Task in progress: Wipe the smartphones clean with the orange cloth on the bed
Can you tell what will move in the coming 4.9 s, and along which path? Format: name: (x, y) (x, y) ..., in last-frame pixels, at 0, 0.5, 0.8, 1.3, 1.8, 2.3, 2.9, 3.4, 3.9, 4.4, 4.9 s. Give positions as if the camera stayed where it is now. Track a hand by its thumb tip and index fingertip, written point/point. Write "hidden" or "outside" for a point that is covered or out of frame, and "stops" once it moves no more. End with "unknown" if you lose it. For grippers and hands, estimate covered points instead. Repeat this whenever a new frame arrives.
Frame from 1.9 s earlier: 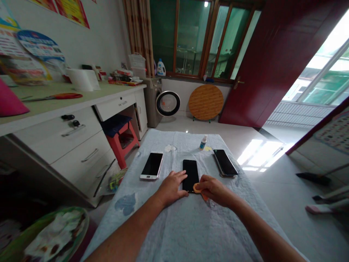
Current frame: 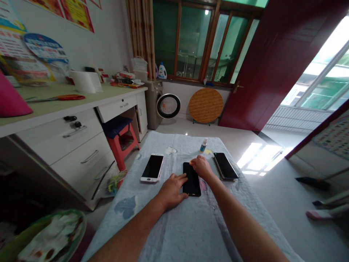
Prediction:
orange cloth: (191, 163) (192, 162) (197, 165) (184, 162) (182, 183) (193, 193) (193, 163) (188, 174) (193, 191) (200, 165) (200, 181)
left hand: (187, 196)/(190, 180) (188, 196)/(189, 179) (187, 196)/(189, 179) (187, 196)/(188, 178) (186, 195)/(186, 171) (187, 196)/(187, 177) (186, 196)/(188, 178) (187, 197)/(186, 170) (186, 196)/(188, 178) stops
right hand: (193, 163)/(191, 165) (192, 162)/(190, 163) (198, 164)/(195, 163) (184, 162)/(181, 164) (186, 185)/(181, 188) (199, 193)/(192, 197) (194, 162)/(192, 163) (190, 177)/(188, 180) (197, 193)/(194, 198) (201, 167)/(199, 166) (202, 182)/(199, 184)

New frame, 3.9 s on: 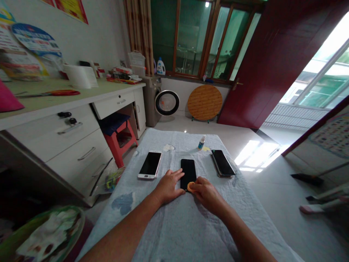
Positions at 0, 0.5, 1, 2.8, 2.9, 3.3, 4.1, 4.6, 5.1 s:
orange cloth: (190, 187) (198, 162) (198, 177) (186, 158) (187, 158) (192, 158) (181, 159) hidden hidden
left hand: (184, 192)/(186, 174) (184, 192)/(186, 174) (184, 192)/(185, 174) (183, 192)/(186, 175) (183, 192)/(186, 175) (184, 192)/(186, 174) (188, 193)/(186, 175) (190, 193)/(186, 177) (188, 192)/(181, 161)
right hand: (194, 190)/(191, 194) (199, 164)/(197, 163) (199, 178)/(197, 181) (188, 158)/(185, 159) unknown

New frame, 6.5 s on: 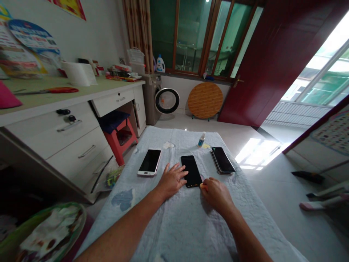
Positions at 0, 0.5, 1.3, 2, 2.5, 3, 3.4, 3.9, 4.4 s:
orange cloth: (202, 186) (192, 187) (202, 187) (202, 181) (195, 159) (202, 178) (202, 180) (200, 180) (199, 180)
left hand: (186, 181)/(189, 173) (186, 182)/(189, 173) (185, 180)/(189, 173) (189, 188)/(189, 172) (189, 189)/(189, 172) (189, 188)/(189, 170) (191, 189)/(189, 170) stops
right hand: (204, 185)/(204, 190) (193, 189)/(192, 194) (204, 186)/(203, 192) (202, 178)/(201, 186) (197, 158)/(196, 160) (201, 174)/(200, 179) (199, 174)/(199, 179) (197, 171)/(197, 177) (195, 171)/(194, 176)

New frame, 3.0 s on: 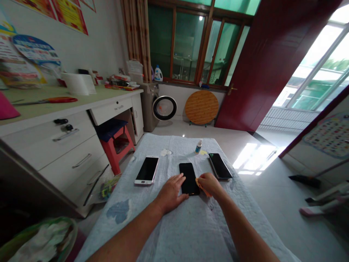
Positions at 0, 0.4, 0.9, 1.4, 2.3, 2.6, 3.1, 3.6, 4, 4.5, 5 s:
orange cloth: (200, 186) (200, 188) (198, 187) (197, 188) (196, 187) (195, 187) (193, 184) (196, 176) (199, 173) (194, 177) (194, 174)
black smartphone with a white sticker on its back: (189, 178) (187, 178) (186, 177) (185, 177) (184, 177) (184, 176) (181, 173) (186, 178) stops
left hand: (187, 197)/(186, 178) (189, 198)/(187, 177) (190, 197)/(186, 177) (190, 198)/(187, 177) (187, 197)/(187, 180) (186, 193)/(188, 175) (182, 185)/(179, 169) (184, 196)/(184, 173) (185, 196)/(182, 180) (187, 197)/(185, 181) (189, 195)/(185, 182)
right hand: (199, 181)/(198, 186) (197, 181)/(197, 187) (194, 178)/(195, 185) (193, 179)/(192, 184) (193, 179)/(191, 182) (192, 179)/(189, 179) (192, 179)/(189, 180) (197, 176)/(193, 176) (200, 174)/(200, 175) (196, 177)/(193, 177) (195, 177)/(193, 176)

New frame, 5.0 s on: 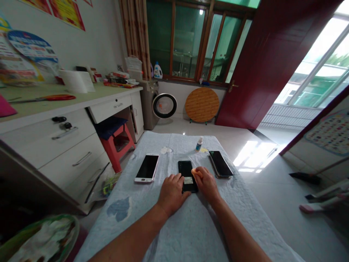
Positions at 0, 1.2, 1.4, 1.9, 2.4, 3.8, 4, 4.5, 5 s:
orange cloth: (194, 172) (181, 160) (181, 159) (180, 169) (180, 160) (182, 167) (180, 165) (181, 159) hidden
right hand: (195, 174)/(193, 174) (183, 163)/(181, 165) (182, 162)/(180, 164) (180, 173)/(178, 175) (182, 162)/(180, 164) (182, 171)/(181, 171) (181, 167)/(179, 168) (182, 161)/(181, 163) unknown

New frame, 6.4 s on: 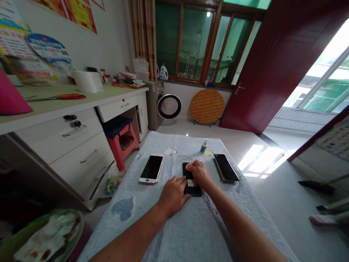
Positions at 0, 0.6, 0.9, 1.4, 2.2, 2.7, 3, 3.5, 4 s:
orange cloth: (189, 167) (185, 174) (183, 169) (193, 163) (194, 161) (187, 175) (188, 189) stops
left hand: (191, 196)/(189, 182) (191, 197)/(189, 184) (191, 196)/(189, 186) (191, 197)/(189, 186) (191, 196)/(189, 185) (190, 194)/(188, 179) (189, 193)/(186, 174) (189, 195)/(186, 170) (188, 197)/(188, 180)
right hand: (190, 169)/(187, 171) (186, 178)/(184, 180) (184, 172)/(182, 174) (193, 165)/(192, 168) (193, 162)/(192, 164) (187, 180)/(186, 182) (189, 191)/(188, 196) (185, 175)/(182, 177) (190, 192)/(188, 197)

